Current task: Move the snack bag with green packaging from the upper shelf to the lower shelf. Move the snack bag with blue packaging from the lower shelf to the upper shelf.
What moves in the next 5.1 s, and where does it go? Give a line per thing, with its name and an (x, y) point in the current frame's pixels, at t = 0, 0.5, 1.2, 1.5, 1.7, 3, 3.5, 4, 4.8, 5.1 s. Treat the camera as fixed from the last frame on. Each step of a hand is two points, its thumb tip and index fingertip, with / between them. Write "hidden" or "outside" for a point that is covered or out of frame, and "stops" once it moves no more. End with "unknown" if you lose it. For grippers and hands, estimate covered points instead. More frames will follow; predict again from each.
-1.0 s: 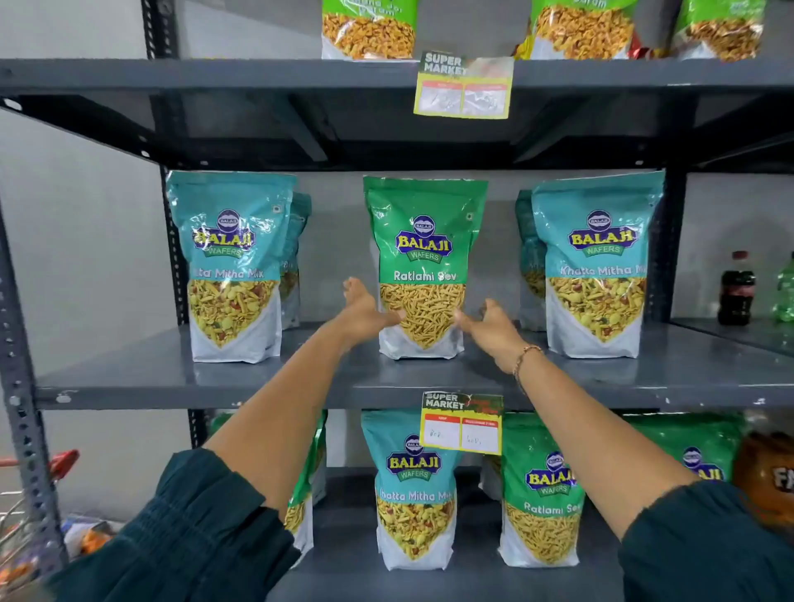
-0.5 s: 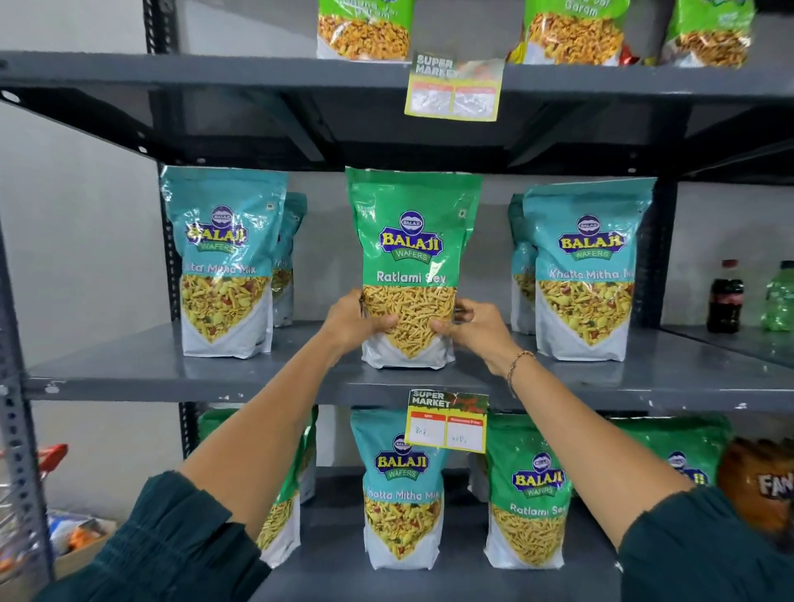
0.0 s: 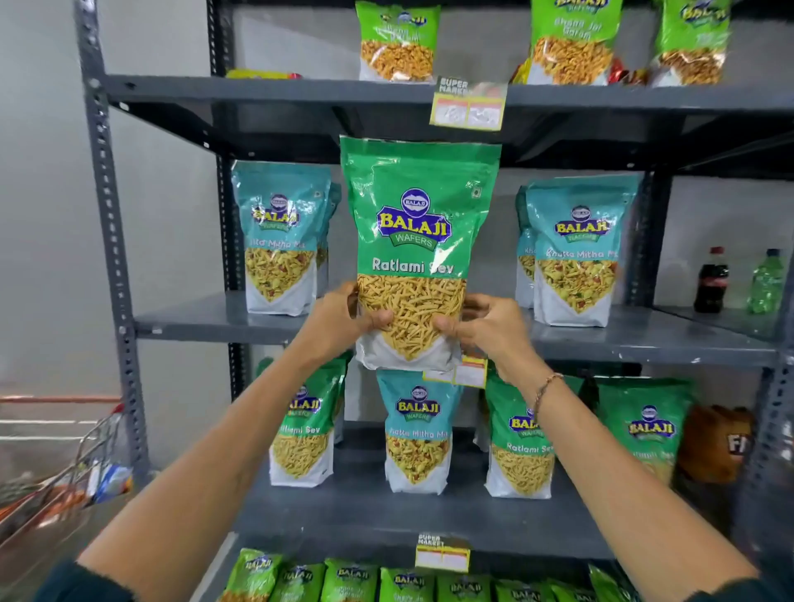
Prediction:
green Balaji Ratlami Sev snack bag: (416, 254) (384, 397) (356, 432) (348, 436) stops
blue Balaji Khatta Mitha Mix snack bag: (418, 427) (418, 427) (418, 427) (418, 427) (418, 427) (433, 426) (465, 447) (501, 447) (453, 239) (440, 231)
left hand: (400, 316)/(381, 296) (373, 466)/(339, 431) (343, 481)/(324, 447) (335, 482)/(318, 450) (333, 481)/(317, 457) (417, 476)/(401, 448) (446, 504)/(433, 474) (487, 524)/(457, 471) (447, 302)/(421, 285) (433, 286)/(419, 271)
right hand: (431, 323)/(448, 307) (400, 468)/(414, 433) (367, 488)/(380, 461) (360, 487)/(371, 463) (362, 486)/(372, 460) (433, 479)/(454, 466) (469, 504)/(490, 488) (512, 530)/(531, 497) (473, 303)/(482, 290) (457, 290)/(464, 273)

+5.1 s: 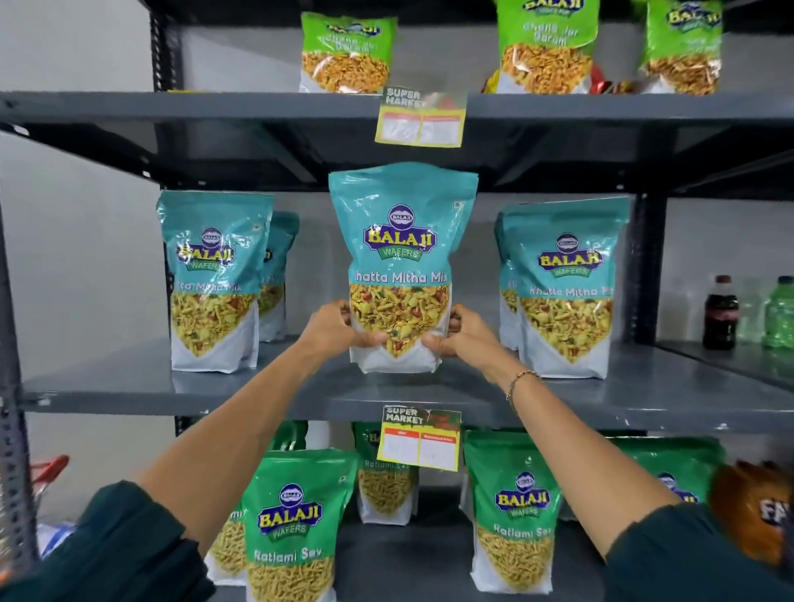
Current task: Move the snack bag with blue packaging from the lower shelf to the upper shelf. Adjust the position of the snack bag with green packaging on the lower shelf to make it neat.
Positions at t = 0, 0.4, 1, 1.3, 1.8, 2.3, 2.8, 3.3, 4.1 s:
green Balaji Ratlami Sev snack bag: (292, 531) (292, 531) (292, 531) (292, 531) (292, 531) (292, 531) (298, 520) (369, 497) (390, 495)
blue Balaji Khatta Mitha Mix snack bag: (401, 269) (397, 283) (401, 288) (400, 287) (401, 366) stops
left hand: (390, 340)/(373, 320) (387, 346)/(373, 327) (393, 346)/(381, 332) (393, 342)/(379, 333) (356, 329)/(362, 341) (267, 541)/(267, 557) outside/(250, 573) (350, 568)/(328, 542) (372, 563)/(351, 538)
right hand: (420, 343)/(429, 320) (411, 348)/(421, 326) (419, 346)/(424, 329) (416, 347)/(424, 330) (410, 348)/(407, 350) (346, 577)/(343, 580) outside/(326, 569) (382, 579)/(390, 549) (403, 571)/(410, 544)

